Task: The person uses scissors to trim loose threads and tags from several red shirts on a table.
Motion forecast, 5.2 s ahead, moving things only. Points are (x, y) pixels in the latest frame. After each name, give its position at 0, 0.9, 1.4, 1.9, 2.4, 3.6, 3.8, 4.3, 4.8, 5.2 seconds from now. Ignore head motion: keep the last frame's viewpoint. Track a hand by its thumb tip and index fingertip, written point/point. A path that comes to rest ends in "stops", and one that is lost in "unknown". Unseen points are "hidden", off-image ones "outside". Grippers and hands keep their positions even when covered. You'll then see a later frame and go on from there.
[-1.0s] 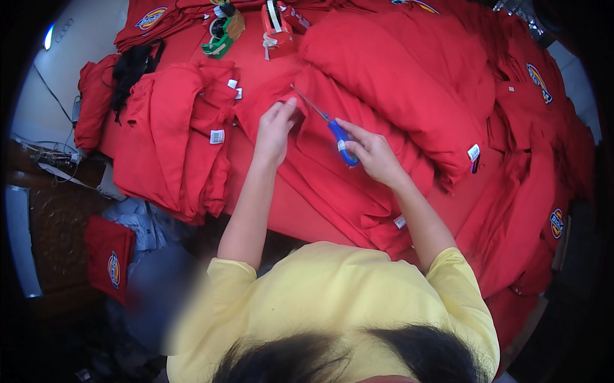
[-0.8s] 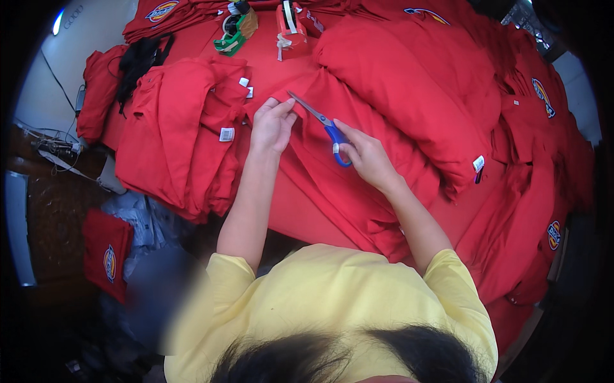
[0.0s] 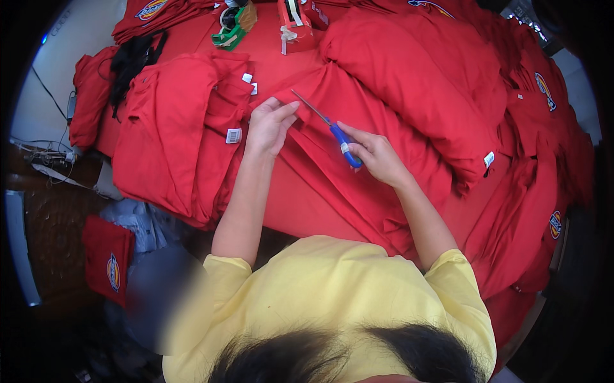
blue-handled scissors: (334, 128) (482, 227) (482, 227) (482, 227) (482, 227) (430, 247) (443, 245) (431, 265) (432, 275) (433, 274)
red shirt: (350, 168) (385, 171) (358, 157) (427, 130) (480, 189) stops
red shirt: hidden hidden (364, 172) (364, 172) (364, 172) (356, 160) (359, 166) (357, 161) (367, 165) (373, 166)
left hand: (294, 102)/(294, 95) (294, 89)/(280, 68) (261, 68)/(249, 61) (381, 49)/(378, 26) (402, 149)/(405, 122) (363, 215)/(363, 220) (398, 231)/(397, 223) (383, 232)/(377, 212) (396, 240)/(399, 232) (406, 244)/(408, 233)
right hand: (351, 148)/(341, 125) (401, 205)/(403, 189) (415, 276)/(420, 265) (493, 165)/(502, 159) (433, 279)/(443, 268) (425, 250)/(426, 229) (431, 249)/(436, 228) (420, 271)/(422, 247) (423, 280)/(430, 255) (427, 277)/(427, 254)

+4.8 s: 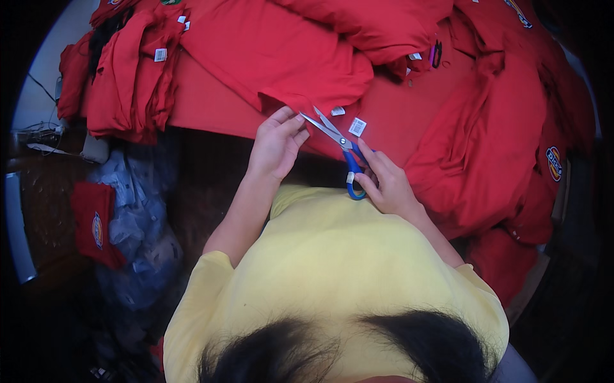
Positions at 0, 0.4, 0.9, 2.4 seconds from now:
blue-handled scissors: (346, 149) (349, 149) (344, 146) (338, 135)
left hand: (300, 114)/(304, 106) (307, 114)/(310, 102) (312, 119)/(311, 101) (303, 112)/(302, 93)
right hand: (358, 178)/(361, 142) (362, 173)/(358, 142) (355, 169)/(355, 136) (350, 160)/(345, 133)

